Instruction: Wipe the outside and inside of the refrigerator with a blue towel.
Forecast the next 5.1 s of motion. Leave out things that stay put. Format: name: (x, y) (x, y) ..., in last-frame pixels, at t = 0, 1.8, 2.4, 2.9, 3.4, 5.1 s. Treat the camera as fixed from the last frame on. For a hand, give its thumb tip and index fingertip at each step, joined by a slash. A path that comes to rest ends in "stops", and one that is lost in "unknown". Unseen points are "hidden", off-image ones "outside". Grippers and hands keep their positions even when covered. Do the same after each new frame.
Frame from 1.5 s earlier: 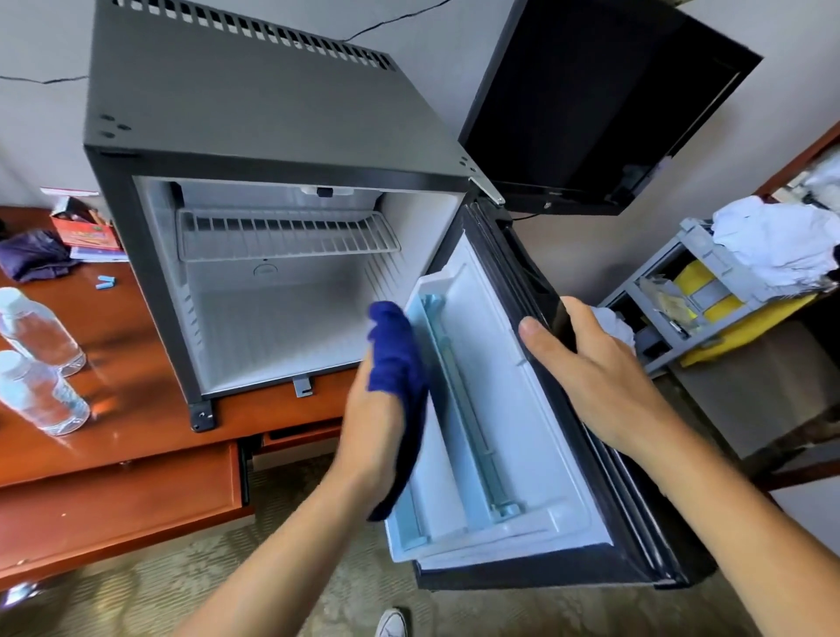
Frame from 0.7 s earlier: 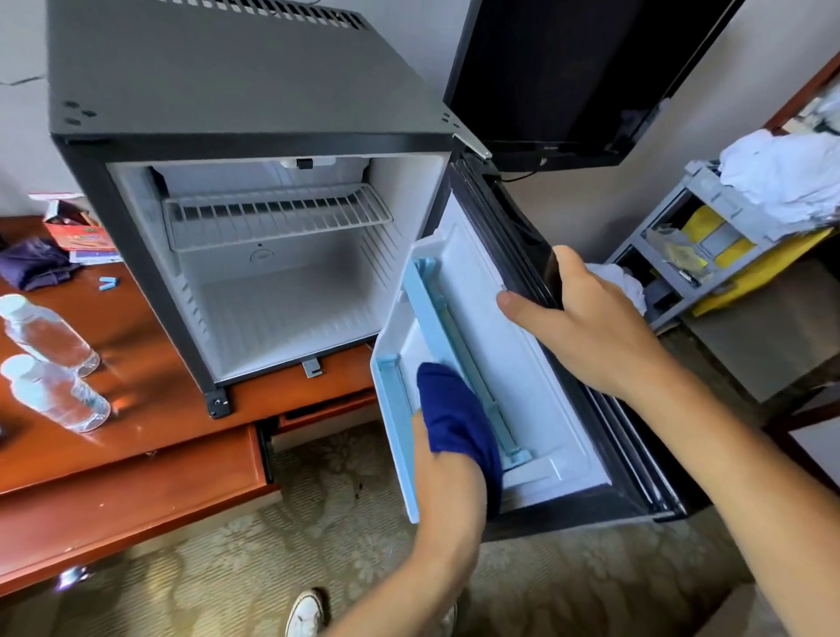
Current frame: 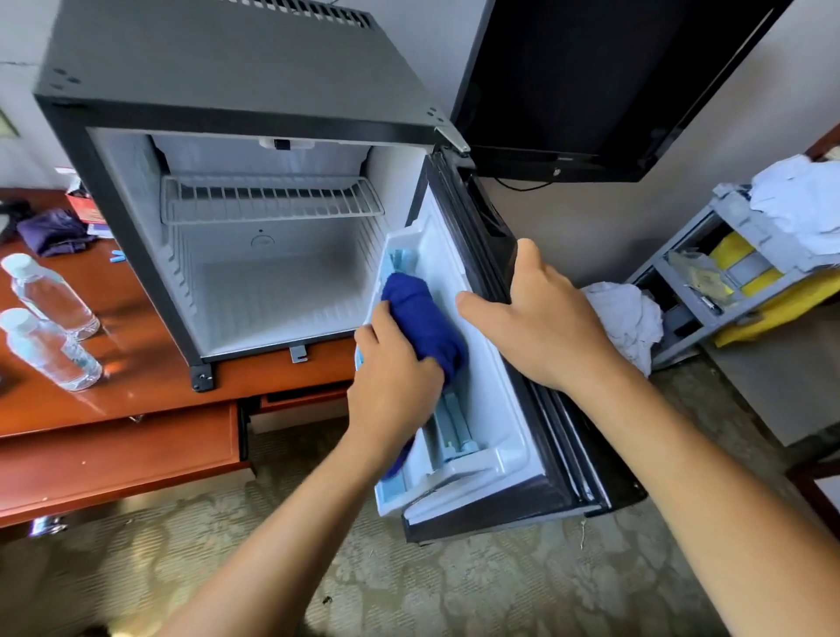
blue towel: (423, 326) (406, 544) (381, 506) (357, 368) (402, 488) (397, 405)
mini fridge door: (479, 361) (464, 373) (482, 380) (495, 342) (478, 337) (471, 341)
left hand: (427, 348)/(392, 304) (412, 518)/(404, 512) (387, 464)/(397, 468) (340, 403)/(346, 388) (396, 457)/(418, 464) (395, 419)/(388, 416)
right hand: (463, 295)/(509, 278) (477, 288)/(509, 260) (491, 306)/(518, 292) (512, 308)/(511, 217) (511, 316)/(513, 215) (486, 312)/(500, 219)

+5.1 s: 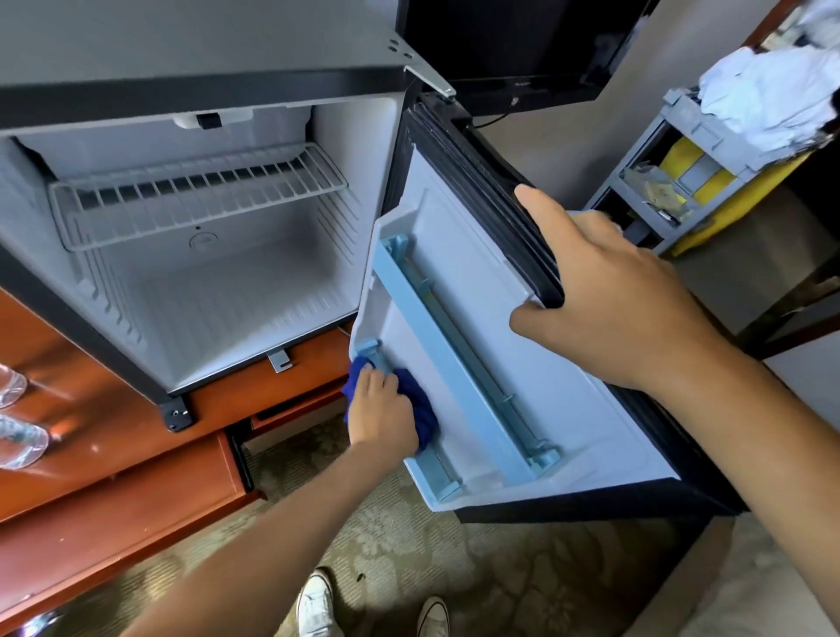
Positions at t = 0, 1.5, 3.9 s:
blue towel: (407, 399) (404, 339) (376, 189)
mini fridge door: (512, 341) (514, 335) (553, 322)
left hand: (410, 415)/(399, 412) (412, 360)/(386, 344) (378, 217)/(395, 202)
right hand: (524, 304)/(524, 184) (526, 311)/(515, 183) (577, 282)/(570, 164)

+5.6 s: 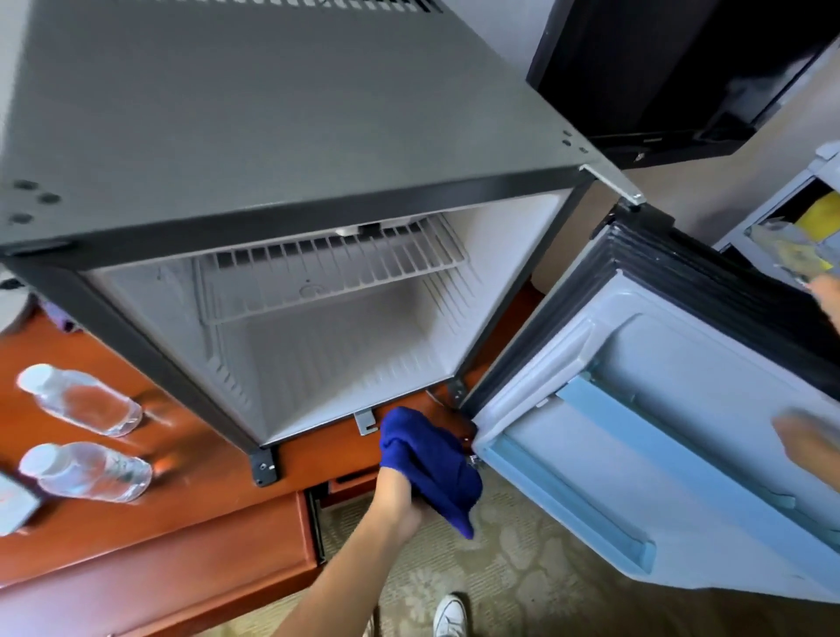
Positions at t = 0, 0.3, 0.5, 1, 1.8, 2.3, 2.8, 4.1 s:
blue towel: hidden (384, 391) (364, 382) (363, 339) (359, 344) (300, 342) (298, 345) (392, 320)

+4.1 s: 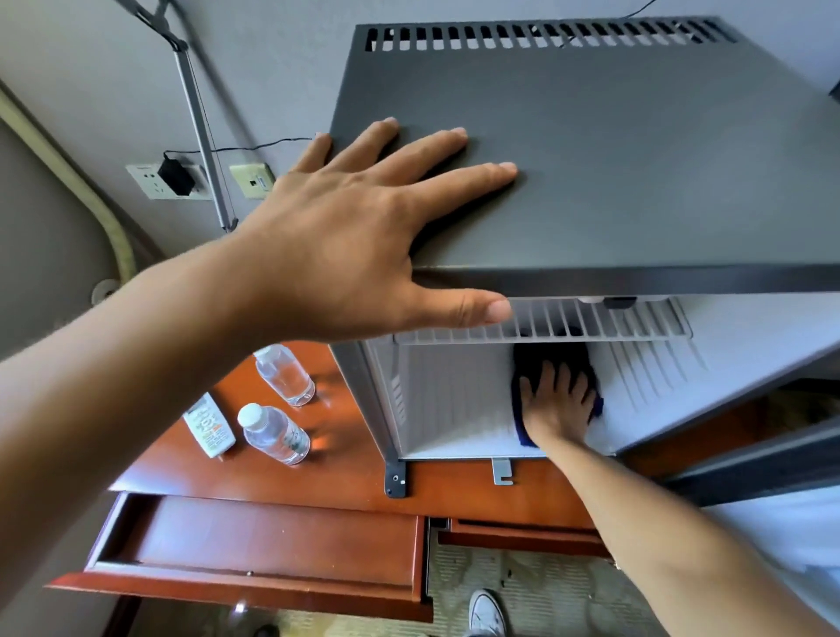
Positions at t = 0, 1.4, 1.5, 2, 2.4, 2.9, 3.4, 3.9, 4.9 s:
blue towel: (554, 370) (412, 346) (413, 346) (393, 366) (378, 354) (395, 326) (614, 322) (429, 300) (723, 329)
left hand: (517, 303)/(521, 149) (510, 296)/(518, 148) (514, 298)/(520, 149) (455, 144)/(517, 161) (459, 158)/(513, 143) (491, 209)/(514, 144) (485, 212)/(502, 144) (482, 219)/(496, 166) (702, 275)/(712, 269)
right hand: (529, 381)/(552, 376) (430, 310)/(421, 299) (427, 314)/(417, 308) (422, 341)/(397, 315) (429, 266)/(402, 251) (397, 258)/(412, 243) (648, 284)/(667, 283) (410, 293)/(429, 276) (802, 131)/(825, 140)

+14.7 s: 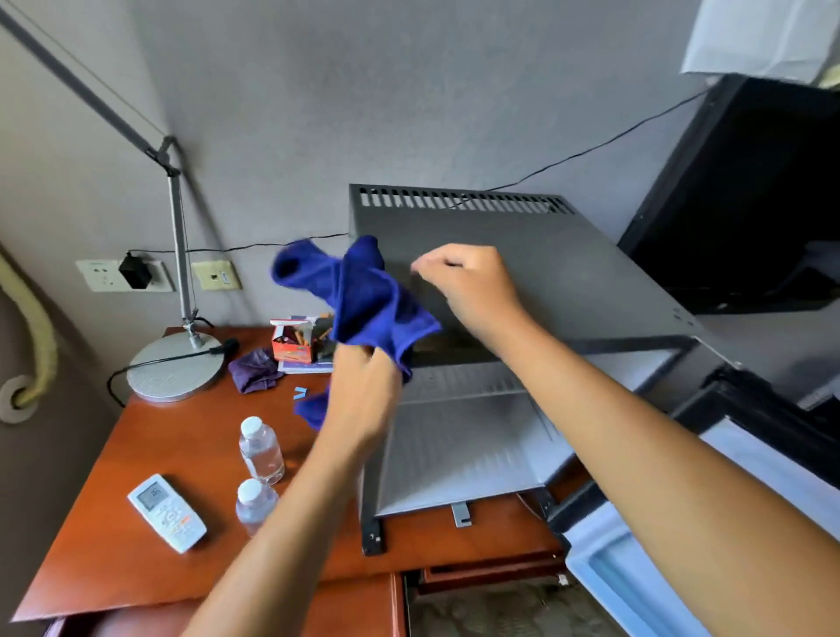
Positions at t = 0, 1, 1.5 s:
blue towel: (361, 305) (795, 365) outside
left hand: (386, 341)/(393, 323) (767, 585)/(753, 491) unknown
right hand: (420, 267)/(410, 277) (791, 354)/(819, 301) outside

